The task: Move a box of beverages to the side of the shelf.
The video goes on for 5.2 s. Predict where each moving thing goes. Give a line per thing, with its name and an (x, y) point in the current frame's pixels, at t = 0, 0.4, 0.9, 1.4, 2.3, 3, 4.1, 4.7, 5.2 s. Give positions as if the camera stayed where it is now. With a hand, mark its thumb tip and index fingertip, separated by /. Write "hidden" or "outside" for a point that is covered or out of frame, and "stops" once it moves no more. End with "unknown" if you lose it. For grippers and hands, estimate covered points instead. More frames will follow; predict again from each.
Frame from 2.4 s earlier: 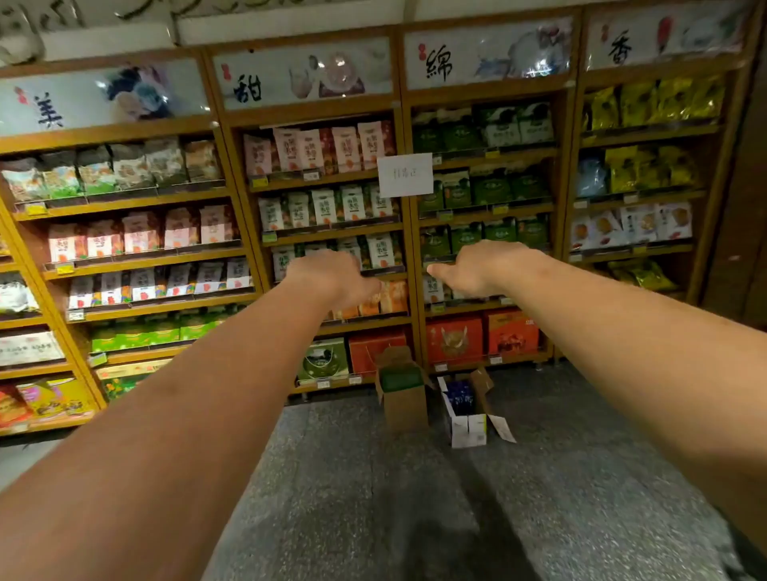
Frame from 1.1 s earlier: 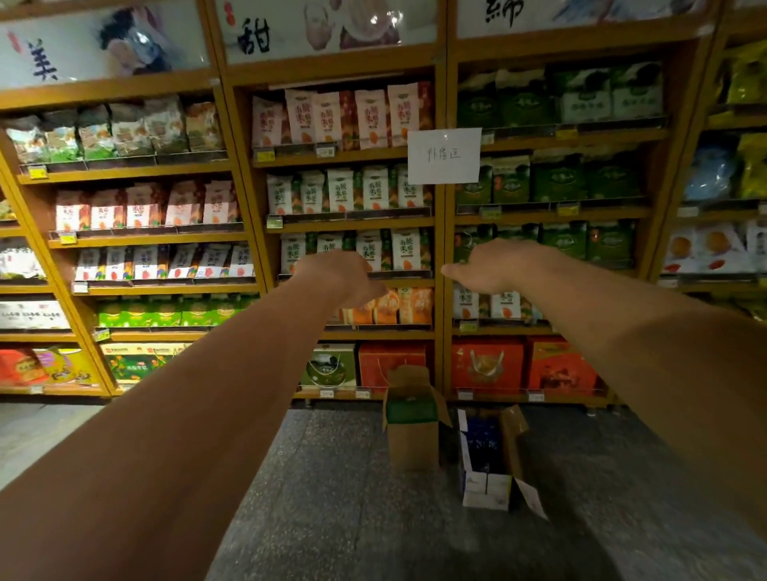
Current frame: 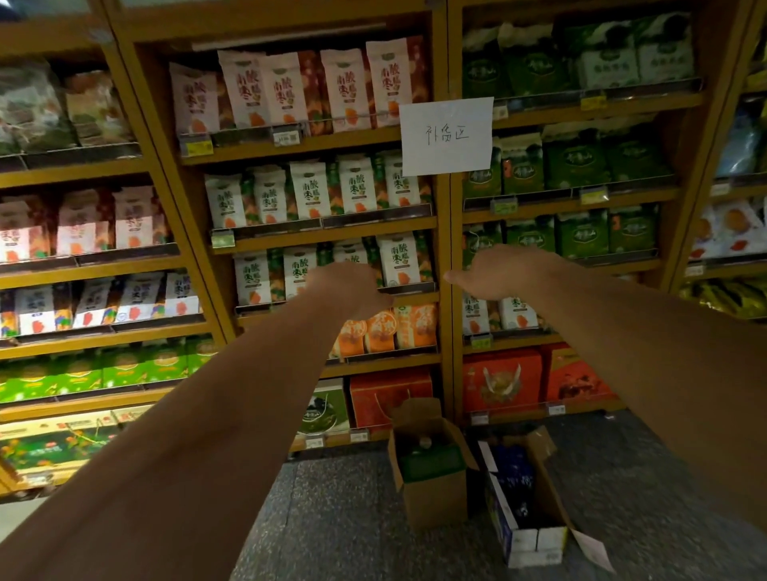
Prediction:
brown cardboard box of assorted bottled drinks: (430, 473) (430, 473) (430, 473) (430, 473) (430, 473) (430, 473) (434, 474) (440, 486) (440, 497)
left hand: (395, 295)/(367, 288) (396, 276)/(370, 275) (437, 255)/(414, 254) (433, 249)/(412, 250) (404, 255)/(392, 257) (424, 288)/(414, 289) (410, 450)/(396, 452) (401, 455)/(395, 459) (400, 459)/(395, 465)
right hand: (444, 269)/(476, 263) (430, 259)/(458, 251) (461, 233)/(478, 230) (451, 233)/(467, 232) (424, 240)/(444, 246) (443, 278)/(458, 288) (450, 443)/(461, 439) (459, 450)/(468, 449) (462, 454)/(465, 458)

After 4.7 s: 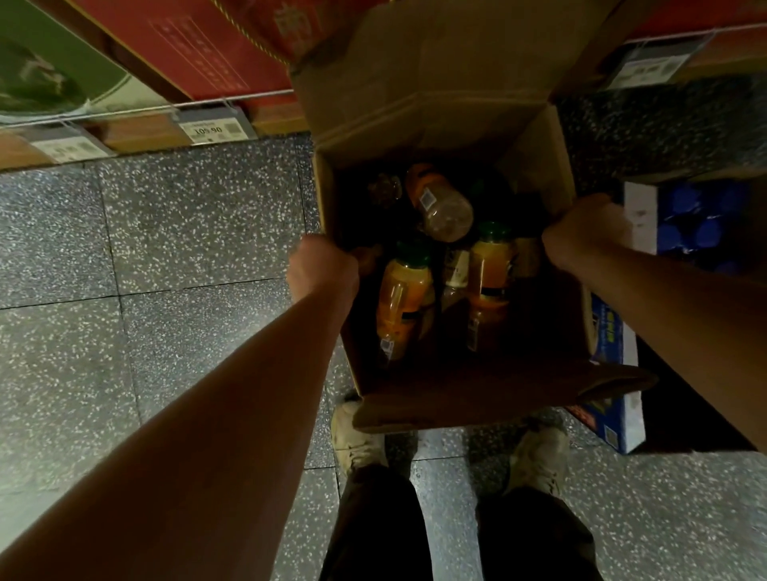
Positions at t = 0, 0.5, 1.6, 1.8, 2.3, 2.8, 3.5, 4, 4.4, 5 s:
brown cardboard box of assorted bottled drinks: (453, 264) (460, 349) outside outside outside outside outside outside outside outside
left hand: (349, 249)/(332, 253) (344, 316)/(326, 332) outside outside outside outside outside outside outside outside
right hand: (558, 224)/(585, 216) (590, 306)/(597, 317) outside outside outside outside outside outside outside outside

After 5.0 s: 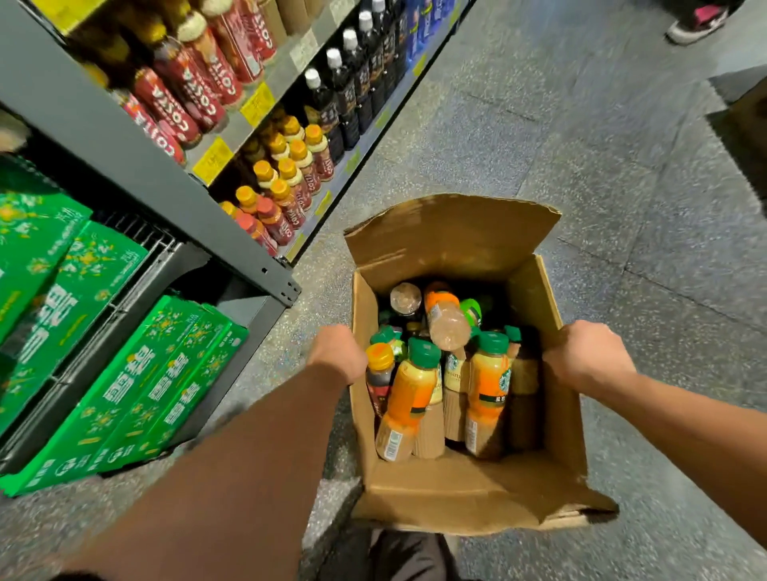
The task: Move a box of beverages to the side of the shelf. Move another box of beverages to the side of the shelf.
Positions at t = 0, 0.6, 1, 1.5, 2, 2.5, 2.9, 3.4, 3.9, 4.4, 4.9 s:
brown cardboard box of assorted bottled drinks: (459, 371) (484, 252) (492, 203) (466, 188) (435, 172) (425, 184) (416, 156) (434, 95) (434, 95) (434, 95) hidden
left hand: (353, 351)/(344, 356) (394, 256)/(383, 266) (412, 241)/(400, 251) (400, 226)/(396, 239) (396, 212)/(395, 226) (393, 222)/(390, 231) (382, 188)/(379, 198) (308, 26)/(304, 39) outside unknown
right hand: (559, 353)/(560, 357) (560, 210)/(557, 213) (551, 147)/(548, 151) (509, 132)/(509, 134) (458, 123)/(457, 124) (454, 142)/(454, 142) (429, 118)/(429, 119) outside outside unknown

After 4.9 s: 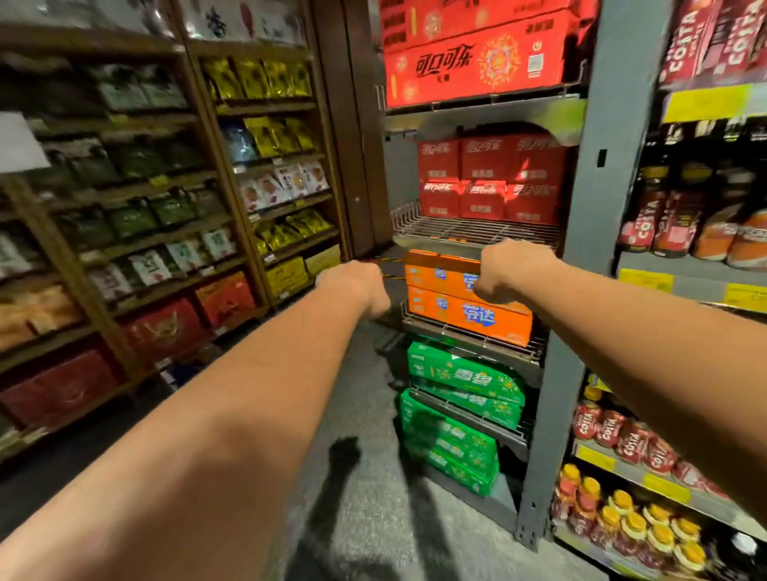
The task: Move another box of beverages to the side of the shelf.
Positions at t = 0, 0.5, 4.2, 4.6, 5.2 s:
left hand: (379, 296)/(374, 291) (168, 343)/(166, 345) unknown
right hand: (485, 279)/(491, 273) (264, 290)/(276, 282) unknown

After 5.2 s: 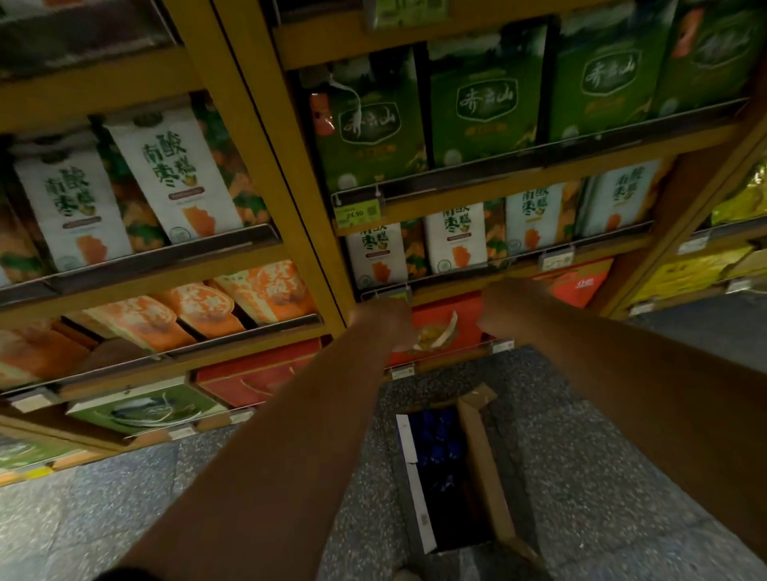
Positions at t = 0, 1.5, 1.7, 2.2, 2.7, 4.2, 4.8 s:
white and blue carton of blue bottles: (449, 477) (443, 464) (440, 464) (439, 462) (451, 470) outside outside
left hand: (396, 328)/(393, 339) (421, 477)/(402, 474) (405, 472)/(403, 477) (405, 478)/(411, 478) (406, 466)/(402, 471) outside outside
right hand: (480, 318)/(496, 321) (469, 462)/(481, 451) (476, 459)/(483, 461) (472, 462)/(477, 463) (483, 453)/(488, 456) outside outside

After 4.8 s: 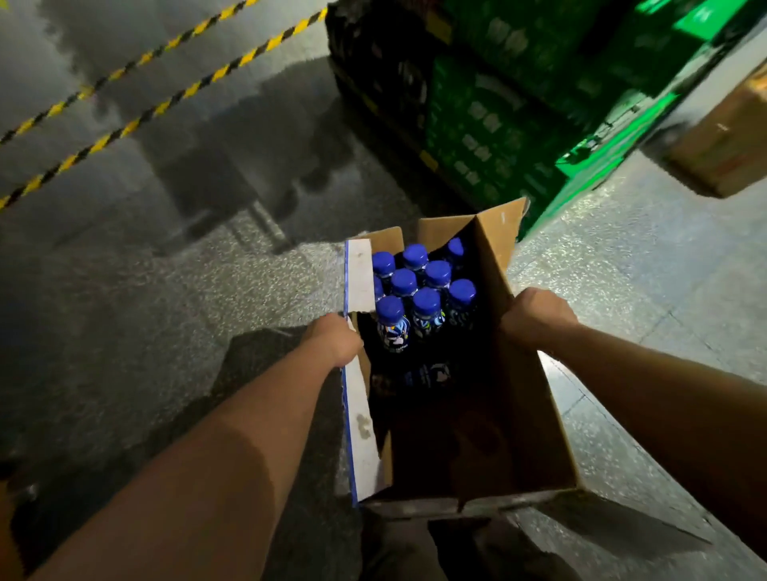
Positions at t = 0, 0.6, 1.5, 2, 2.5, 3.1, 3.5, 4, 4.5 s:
white and blue carton of blue bottles: (446, 371) (642, 303) outside outside outside outside outside outside outside
left hand: (358, 343)/(345, 340) (547, 195)/(531, 202) outside outside outside outside outside outside outside
right hand: (513, 314)/(519, 310) outside outside outside outside outside outside outside outside

